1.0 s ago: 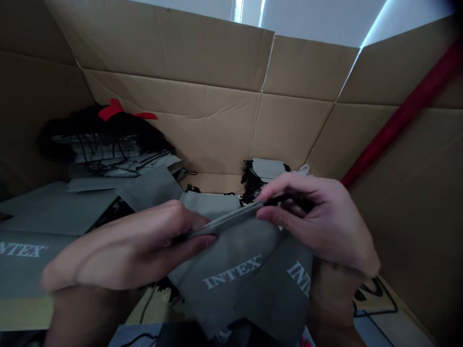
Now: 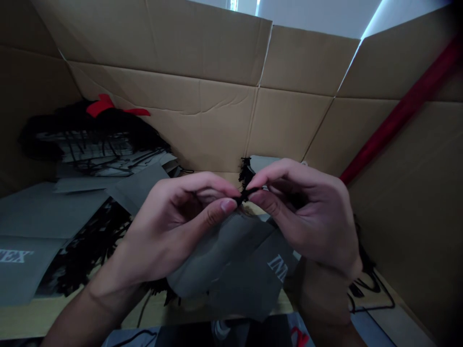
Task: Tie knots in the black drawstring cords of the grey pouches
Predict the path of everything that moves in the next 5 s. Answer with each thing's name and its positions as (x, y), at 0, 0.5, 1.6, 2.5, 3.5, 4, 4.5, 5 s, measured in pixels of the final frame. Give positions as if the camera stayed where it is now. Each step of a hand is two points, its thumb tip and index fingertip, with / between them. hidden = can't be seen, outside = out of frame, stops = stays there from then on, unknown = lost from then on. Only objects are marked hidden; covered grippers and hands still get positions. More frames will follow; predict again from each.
grey INTEX drawstring pouch: (210, 253) (217, 246) (211, 252) (201, 279) (198, 270) (197, 282) (201, 300) (207, 258)
grey INTEX drawstring pouch: (259, 275) (258, 266) (254, 261) (251, 264) (247, 270) (246, 269) (252, 289) (248, 262)
left hand: (248, 204)/(245, 200) (252, 205)/(233, 189) (231, 202)/(236, 201) (227, 217)/(224, 217) (226, 214)/(231, 214) (223, 219)/(227, 224) (235, 226)/(201, 233) (220, 235)/(231, 235)
right hand: (242, 192)/(250, 196) (246, 198)/(245, 196) (242, 201)/(239, 198) (243, 211)/(236, 212) (242, 208)/(237, 204) (237, 211)/(233, 209) (239, 223)/(233, 218) (239, 207)/(234, 205)

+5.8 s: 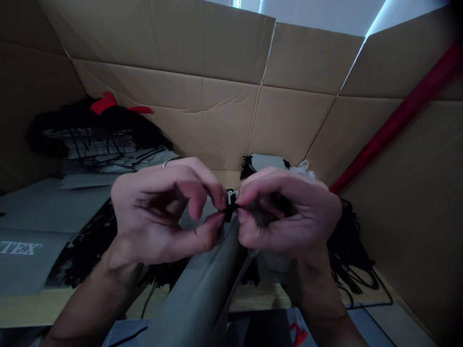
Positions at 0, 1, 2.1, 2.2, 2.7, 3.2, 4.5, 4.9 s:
grey INTEX drawstring pouch: (203, 289) (195, 278) (220, 249) (222, 248) (225, 245) (224, 249) (231, 242) (233, 248)
grey INTEX drawstring pouch: (245, 265) (244, 260) (271, 288) (268, 287) (281, 288) (276, 281) (288, 283) (295, 283)
left hand: (228, 211)/(190, 223) (219, 228)/(230, 230) (233, 210)/(236, 205) (233, 210)/(236, 206) (226, 209)/(238, 205) (228, 209)/(239, 210) (222, 207)/(237, 205) (232, 210)/(238, 213)
right hand: (242, 211)/(240, 210) (243, 202)/(242, 207) (237, 205)/(245, 194) (231, 206)/(241, 199) (227, 213)/(244, 203) (228, 227)/(236, 206) (235, 213)/(248, 204) (229, 240)/(234, 202)

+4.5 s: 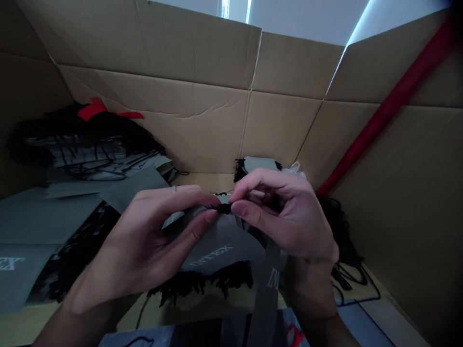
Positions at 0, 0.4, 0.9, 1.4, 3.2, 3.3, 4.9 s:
grey INTEX drawstring pouch: (216, 247) (217, 253) (215, 252) (201, 268) (193, 313) (185, 306) (204, 296)
grey INTEX drawstring pouch: (268, 284) (274, 284) (261, 283) (266, 293) hidden (264, 307) hidden
left hand: (209, 212)/(223, 210) (218, 215)/(224, 218) (217, 216)/(218, 229) (213, 216)/(200, 238) (217, 230)/(222, 265) (217, 215)/(221, 255) (245, 230)/(238, 223)
right hand: (220, 219)/(232, 209) (215, 245)/(218, 208) (213, 239)/(226, 222) (205, 263)/(210, 218) unknown

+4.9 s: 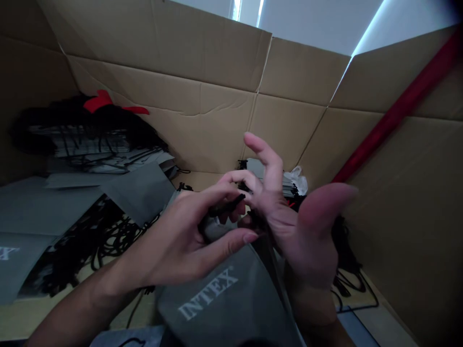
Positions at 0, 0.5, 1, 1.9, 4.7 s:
grey INTEX drawstring pouch: (213, 294) (207, 265) (199, 269) (185, 277) (175, 294)
grey INTEX drawstring pouch: hidden (276, 295) (250, 237) (254, 241) (239, 298)
left hand: (254, 229)/(247, 222) (238, 202)/(228, 220) unknown

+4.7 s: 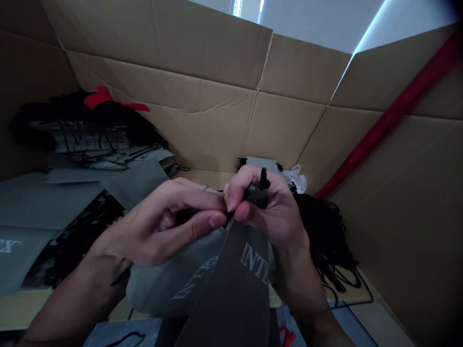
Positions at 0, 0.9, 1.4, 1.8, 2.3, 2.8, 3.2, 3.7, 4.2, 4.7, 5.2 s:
grey INTEX drawstring pouch: (174, 280) (223, 194) (194, 274) (207, 252) (203, 248) (212, 243) (204, 250) (213, 251) (202, 267) (210, 256) (205, 253)
grey INTEX drawstring pouch: (235, 284) (265, 209) (246, 274) (250, 246) (247, 238) (248, 242) (246, 244) (246, 248) (241, 257) (243, 248) (238, 249)
right hand: (220, 239)/(230, 213) (260, 207)/(250, 196) (202, 248)/(239, 237) (221, 202)/(239, 196) (244, 191)/(249, 188) (238, 199)/(235, 195) (237, 201)/(235, 195) (228, 208)/(227, 199) (232, 215)/(230, 210) (230, 206)/(228, 197) (227, 211)/(225, 209)

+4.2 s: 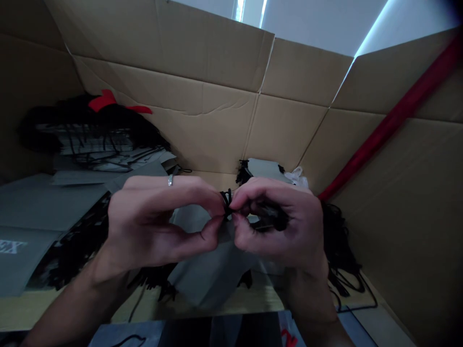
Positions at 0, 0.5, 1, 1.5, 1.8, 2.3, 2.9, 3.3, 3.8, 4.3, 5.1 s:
grey INTEX drawstring pouch: (206, 270) (213, 259) (209, 256) (197, 275) (199, 272) (206, 259) (211, 281) (214, 260) (217, 258) (211, 257) (200, 279)
grey INTEX drawstring pouch: (245, 260) (246, 252) (241, 253) (238, 258) (240, 257) (241, 254) (251, 267) (245, 253) (245, 250) (240, 251) (244, 258)
left hand: (228, 214)/(218, 218) (222, 211)/(228, 213) (223, 217)/(216, 222) (225, 216)/(199, 222) (234, 213)/(192, 216) (224, 212)/(213, 217) unknown
right hand: (235, 218)/(233, 214) (233, 209)/(231, 200) (230, 214)/(229, 212) (230, 215)/(227, 210) (232, 211)/(230, 209) (236, 214)/(232, 210) (240, 213)/(238, 212) (233, 210)/(234, 202) (231, 210)/(231, 205) (231, 211)/(233, 204) (234, 213)/(234, 207)

